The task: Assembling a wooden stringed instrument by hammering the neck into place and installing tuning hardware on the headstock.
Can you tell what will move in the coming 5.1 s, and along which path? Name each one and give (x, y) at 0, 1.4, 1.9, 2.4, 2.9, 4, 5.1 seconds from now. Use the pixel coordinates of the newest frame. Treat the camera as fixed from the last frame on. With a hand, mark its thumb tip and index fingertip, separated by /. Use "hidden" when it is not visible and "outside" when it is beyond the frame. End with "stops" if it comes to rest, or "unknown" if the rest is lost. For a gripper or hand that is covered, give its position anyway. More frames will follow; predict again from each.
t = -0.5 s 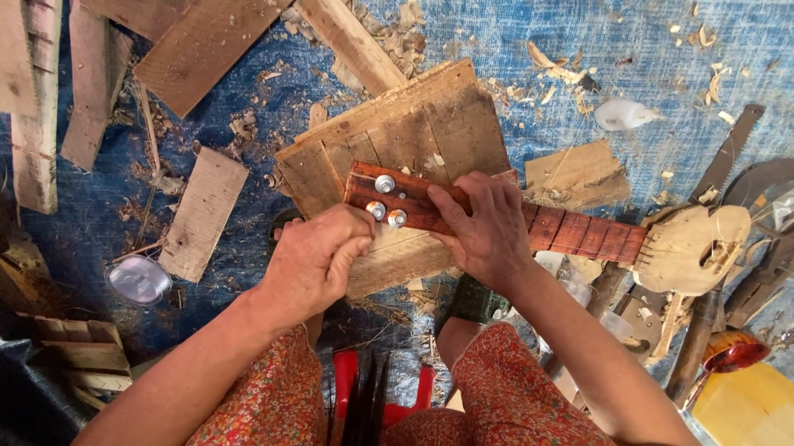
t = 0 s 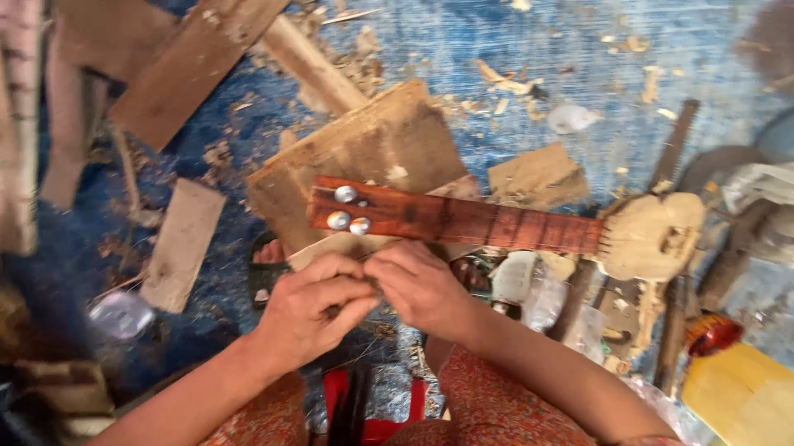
thin instrument string: (371, 280) (367, 235) (364, 237) (363, 239) (363, 239) (377, 250) (368, 246)
left hand: (371, 297)/(371, 296) (370, 242)/(368, 247) (363, 239)/(364, 245) (361, 241)/(358, 245) (369, 251)/(371, 254) (367, 238)/(367, 241) (371, 265)/(372, 272)
right hand: (378, 278)/(360, 267) (386, 225)/(372, 219) (381, 220)/(369, 226) (374, 221)/(362, 223) (369, 219)/(367, 222) (407, 262)/(391, 239) (379, 237)/(361, 223)

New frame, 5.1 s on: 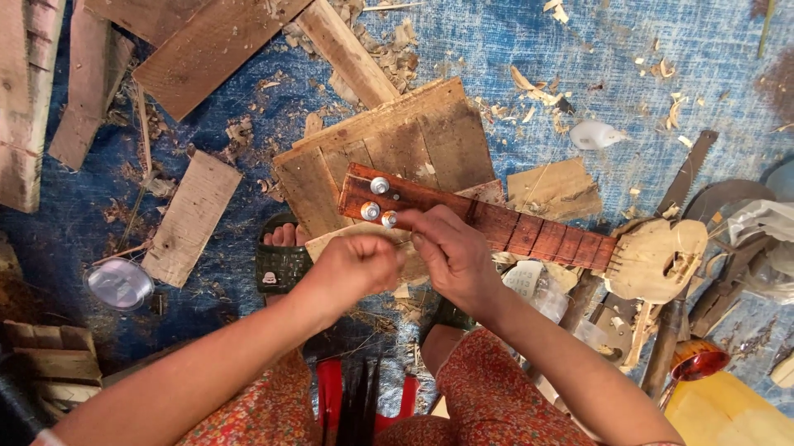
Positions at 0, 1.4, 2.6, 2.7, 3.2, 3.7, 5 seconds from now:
thin instrument string: (402, 240) (412, 249) (412, 228) (414, 231) (412, 233) (405, 229) (400, 230)
left hand: (400, 259)/(400, 266) (397, 278)/(399, 290) (406, 230)/(403, 255) (405, 232)/(402, 257) (400, 237)/(403, 251) (402, 232)/(399, 242) (392, 236)/(393, 243)
right hand: (417, 232)/(401, 216) (427, 218)/(423, 218) (422, 227)/(419, 231) (422, 231)/(419, 236) (432, 212)/(426, 214) (421, 215)/(417, 219) (411, 215)/(405, 216)

